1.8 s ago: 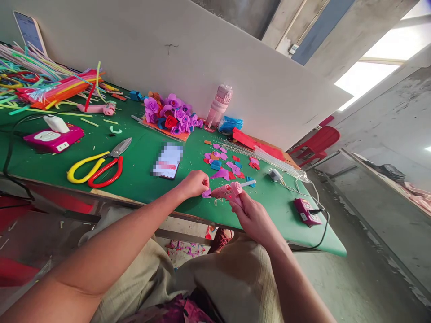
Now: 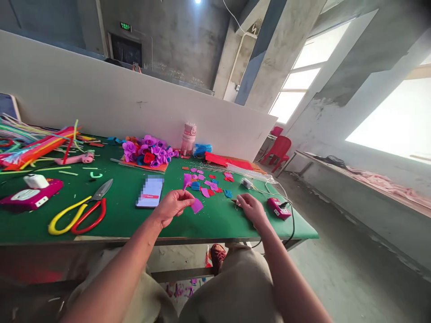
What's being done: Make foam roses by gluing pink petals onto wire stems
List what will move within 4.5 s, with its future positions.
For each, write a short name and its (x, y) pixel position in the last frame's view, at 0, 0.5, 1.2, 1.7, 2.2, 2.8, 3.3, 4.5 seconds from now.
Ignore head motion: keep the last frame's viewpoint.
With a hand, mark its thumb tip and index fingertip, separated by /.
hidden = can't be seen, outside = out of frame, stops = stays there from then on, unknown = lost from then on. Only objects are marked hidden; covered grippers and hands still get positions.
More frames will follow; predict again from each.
pink hot glue gun: (240, 203) (250, 209) stops
purple foam rose on wire stem: (187, 180) (187, 180) (204, 190) (209, 194) (208, 195) (209, 197) (212, 200) (214, 200)
purple foam petal: (197, 206) (195, 217) (218, 201) (220, 200) (219, 201) (218, 202) (221, 202) (221, 203)
left hand: (197, 199)/(192, 201) (198, 211)/(194, 212) (209, 205)/(203, 206) (213, 213)/(207, 211) (215, 216)/(209, 214) (215, 217)/(210, 215) (216, 215)/(211, 215) (217, 216)/(213, 217)
right hand: (237, 197)/(236, 201) (199, 211)/(196, 216) (224, 199)/(221, 205) (227, 200)/(224, 206) stops

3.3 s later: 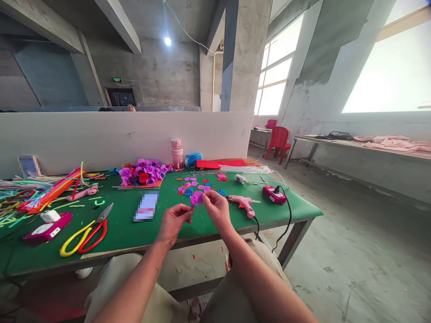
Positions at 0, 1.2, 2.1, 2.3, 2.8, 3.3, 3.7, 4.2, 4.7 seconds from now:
left hand: (196, 210)/(193, 212) (197, 211)/(195, 213) (196, 212)/(195, 214) (196, 212)/(195, 214) (197, 212)/(195, 213) (197, 212)/(195, 213) (197, 212)/(194, 212) (196, 211)/(194, 212) (178, 202)/(181, 202)
right hand: (203, 195)/(201, 201) (202, 196)/(200, 202) (200, 197)/(199, 201) (200, 197)/(198, 201) (201, 196)/(199, 202) (200, 196)/(198, 201) (198, 199)/(195, 201) (191, 207)/(193, 200) (191, 208)/(193, 199)

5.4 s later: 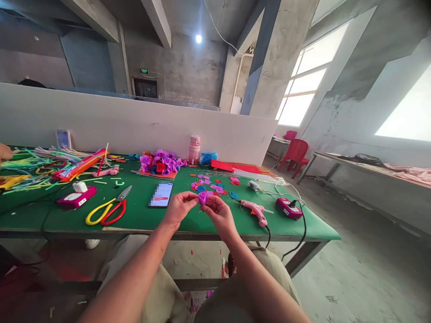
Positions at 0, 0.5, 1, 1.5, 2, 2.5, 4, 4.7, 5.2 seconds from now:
left hand: (202, 199)/(202, 199) (202, 199)/(201, 199) (206, 201)/(204, 202) (207, 201)/(204, 203) (205, 200)/(203, 201) (207, 201)/(206, 200) (205, 199)/(201, 199) (212, 206)/(208, 203) (212, 204)/(209, 203)
right hand: (203, 207)/(204, 199) (206, 204)/(206, 199) (207, 204)/(208, 199) (207, 205)/(208, 200) (209, 202)/(210, 198) (206, 205)/(210, 198) (214, 200)/(211, 199) (207, 205)/(207, 200) (211, 201)/(210, 201)

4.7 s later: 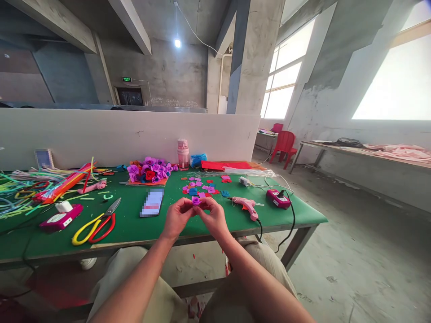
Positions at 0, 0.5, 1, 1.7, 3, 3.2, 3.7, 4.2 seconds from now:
pink hot glue gun: (247, 205) (247, 205) (247, 205) (247, 205) (234, 193) (221, 179) (212, 187) (204, 194)
purple foam rose on wire stem: (196, 201) (196, 198) (195, 197) (185, 192) (182, 192) (179, 190) stops
left hand: (200, 209)/(196, 206) (199, 207)/(197, 206) (198, 207)/(198, 205) (190, 201)/(189, 201) (187, 200)/(186, 201) (185, 198)/(184, 198) stops
right hand: (194, 208)/(194, 204) (198, 203)/(198, 204) (202, 203)/(201, 202) (218, 192)/(217, 193) (236, 194)/(242, 197) (222, 185)/(224, 191) (216, 192)/(214, 198) (208, 202)/(206, 203)

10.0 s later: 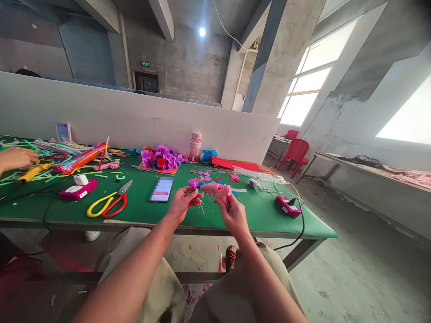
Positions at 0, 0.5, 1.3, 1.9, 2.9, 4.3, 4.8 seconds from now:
pink hot glue gun: (218, 190) (218, 191) (218, 191) (219, 191) (250, 192) (260, 206) (260, 206)
purple foam rose on wire stem: (193, 183) (193, 183) (194, 184) (193, 184) (194, 183) (191, 179) (193, 167)
left hand: (200, 190)/(196, 191) (200, 190)/(196, 191) (200, 191)/(197, 192) (200, 191)/(197, 191) (202, 191)/(199, 190) (199, 186)/(194, 187) (199, 173)/(196, 174)
right hand: (219, 200)/(218, 196) (219, 199)/(218, 195) (219, 199)/(218, 198) (219, 200)/(218, 199) (249, 193)/(251, 195) (231, 190)/(228, 196) (206, 195)/(203, 202)

